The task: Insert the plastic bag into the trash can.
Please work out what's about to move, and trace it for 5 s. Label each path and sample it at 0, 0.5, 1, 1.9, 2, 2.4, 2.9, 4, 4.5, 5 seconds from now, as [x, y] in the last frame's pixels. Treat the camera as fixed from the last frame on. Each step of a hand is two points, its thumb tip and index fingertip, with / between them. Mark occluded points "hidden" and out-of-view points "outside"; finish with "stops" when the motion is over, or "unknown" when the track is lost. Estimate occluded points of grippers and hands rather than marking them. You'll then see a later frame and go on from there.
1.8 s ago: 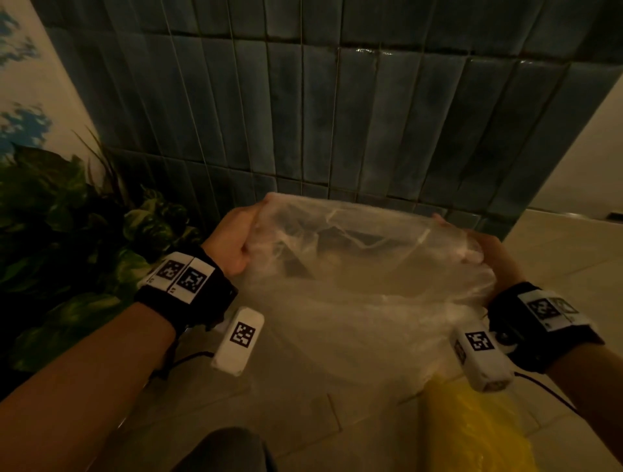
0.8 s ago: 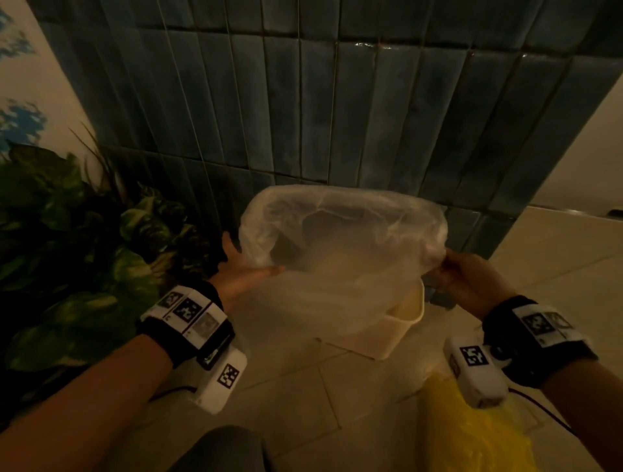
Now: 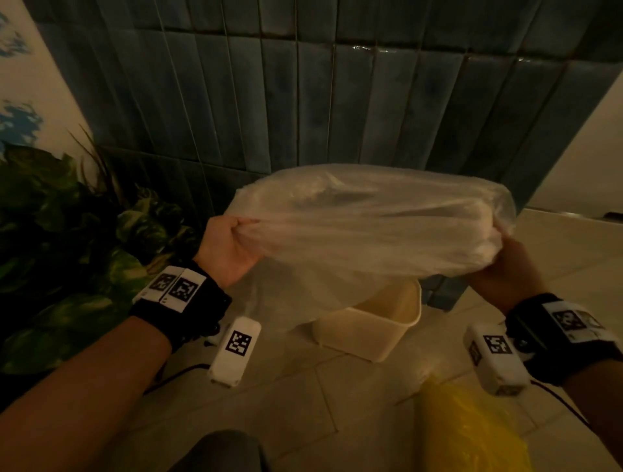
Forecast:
clear plastic bag: [371, 226] [399, 197] [409, 203] [391, 216] [402, 207] [421, 185] [428, 203] [396, 268] [421, 237] [368, 270]

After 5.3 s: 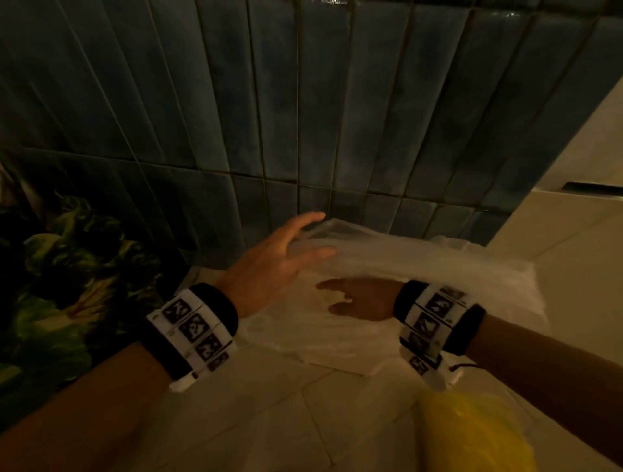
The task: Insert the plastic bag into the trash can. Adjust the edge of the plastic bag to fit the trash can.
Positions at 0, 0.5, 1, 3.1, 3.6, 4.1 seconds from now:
clear plastic bag: [385, 287] [383, 266] [358, 284] hidden [358, 310] [355, 318]
left hand: [318, 269]/[342, 244] [302, 214]/[325, 196] [290, 223]/[277, 209] unknown
right hand: [327, 309]/[317, 285] [474, 223]/[479, 186] [431, 269]/[452, 255] unknown

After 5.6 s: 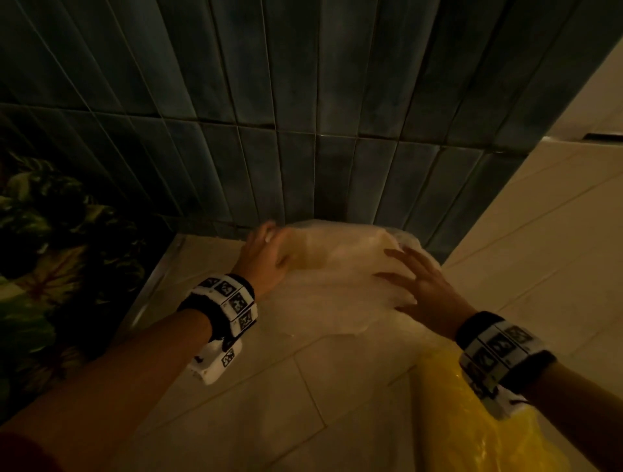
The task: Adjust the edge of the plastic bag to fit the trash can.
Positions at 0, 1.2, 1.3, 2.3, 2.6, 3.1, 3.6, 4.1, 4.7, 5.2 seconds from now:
clear plastic bag: [336, 280] [335, 284] [334, 284] [342, 293] [347, 308] [339, 315] [349, 313] [348, 314] [348, 307] [339, 304]
small cream trash can: [333, 277] [333, 279] [331, 278] [337, 286] [342, 296] [332, 301] [341, 301] [341, 301] [346, 298] [339, 297]
left hand: [294, 253]/[291, 226] [305, 299]/[269, 235] [300, 309]/[263, 238] [269, 271]/[267, 230] [272, 284]/[273, 239] [273, 292]/[274, 245] [330, 315]/[325, 304] [303, 272]/[317, 234] [287, 265]/[281, 214] [296, 329]/[271, 264]
right hand: [388, 311]/[373, 274] [384, 261]/[403, 231] [377, 268]/[397, 235] [409, 253]/[407, 255] [392, 238]/[386, 231] [364, 310]/[350, 290] [373, 311]/[372, 305] [367, 268]/[356, 240] [392, 277]/[410, 246] [371, 341]/[405, 270]

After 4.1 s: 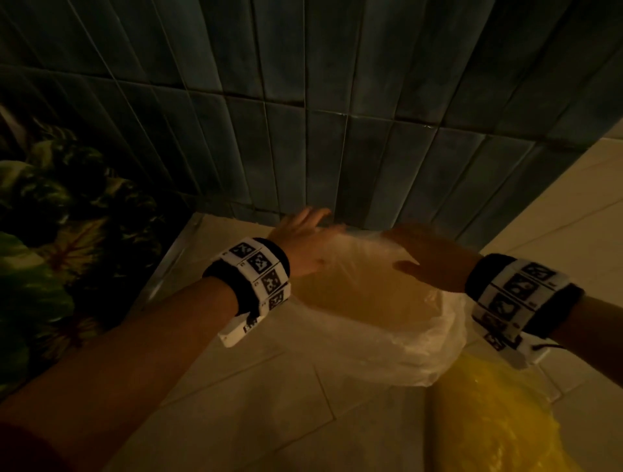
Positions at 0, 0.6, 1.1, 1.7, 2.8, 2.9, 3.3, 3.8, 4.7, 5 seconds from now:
clear plastic bag: [370, 309] [371, 302] [361, 298] [361, 294] [363, 299] [363, 301] [356, 300] [360, 293] [366, 303] [368, 303]
small cream trash can: [363, 297] [368, 292] [361, 291] [359, 287] [364, 290] [364, 292] [353, 287] [345, 281] [358, 298] [358, 298]
left hand: [325, 262]/[341, 223] [308, 253]/[305, 199] [314, 321]/[290, 250] [266, 280]/[273, 261] [298, 262]/[301, 214] [298, 264]/[298, 216] [283, 261]/[283, 219] [274, 253]/[275, 213] [337, 231]/[332, 204] [327, 232]/[331, 238]
right hand: [393, 263]/[383, 232] [420, 274]/[442, 243] [394, 341]/[433, 267] [449, 292]/[444, 270] [424, 255]/[418, 258] [424, 254]/[417, 262] [424, 305]/[415, 295] [467, 304]/[458, 289] [441, 253]/[432, 248] [425, 253]/[422, 243]

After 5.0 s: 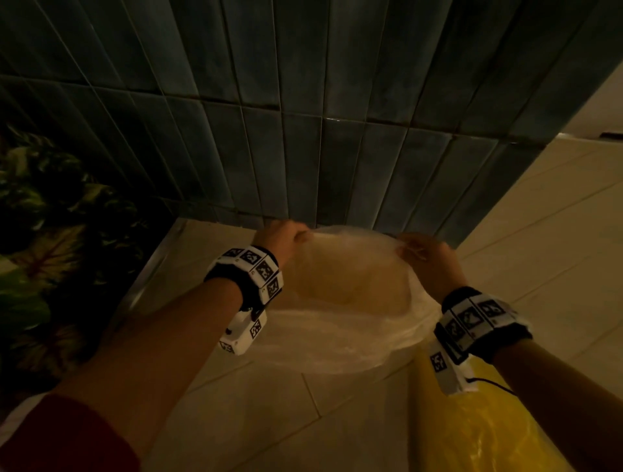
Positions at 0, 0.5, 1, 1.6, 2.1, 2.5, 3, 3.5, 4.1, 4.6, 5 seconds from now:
clear plastic bag: [349, 300] [340, 301] [339, 309] [341, 306] [336, 301] [338, 299] [340, 297] [340, 290] [343, 286] [337, 284] [333, 288]
small cream trash can: [344, 289] [344, 289] [344, 289] [344, 289] [344, 289] [344, 289] [344, 289] [344, 289] [344, 289] [344, 289] [329, 284]
left hand: [306, 232]/[310, 237] [307, 234]/[297, 233] [295, 260]/[286, 218] [299, 311]/[298, 292] [308, 300]/[305, 290] unknown
right hand: [400, 248]/[397, 239] [392, 242]/[395, 225] [381, 247]/[376, 237] [356, 311]/[336, 279] [345, 306]/[338, 284] unknown

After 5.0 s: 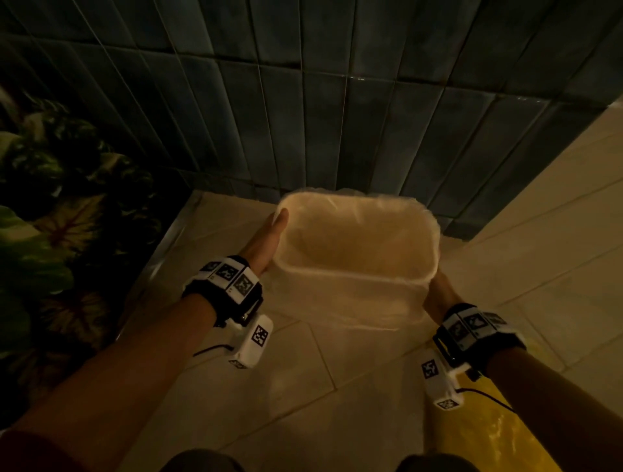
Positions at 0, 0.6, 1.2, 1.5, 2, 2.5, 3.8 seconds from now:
clear plastic bag: [352, 263] [352, 268] [355, 272] [353, 273] [350, 273] [347, 274] [268, 220]
small cream trash can: [355, 256] [356, 262] [359, 259] [356, 260] [358, 264] [356, 269] [237, 191]
left hand: [288, 205]/[289, 213] [291, 213]/[290, 217] [289, 223]/[292, 186] [297, 212]/[276, 188] [284, 215]/[279, 199] [278, 238]/[278, 234] [181, 182]/[189, 191]
right hand: [409, 243]/[401, 253] [416, 293]/[407, 289] [421, 233]/[415, 207] [415, 229]/[425, 210] [431, 229]/[421, 221] [424, 255]/[437, 234] [321, 192]/[322, 194]

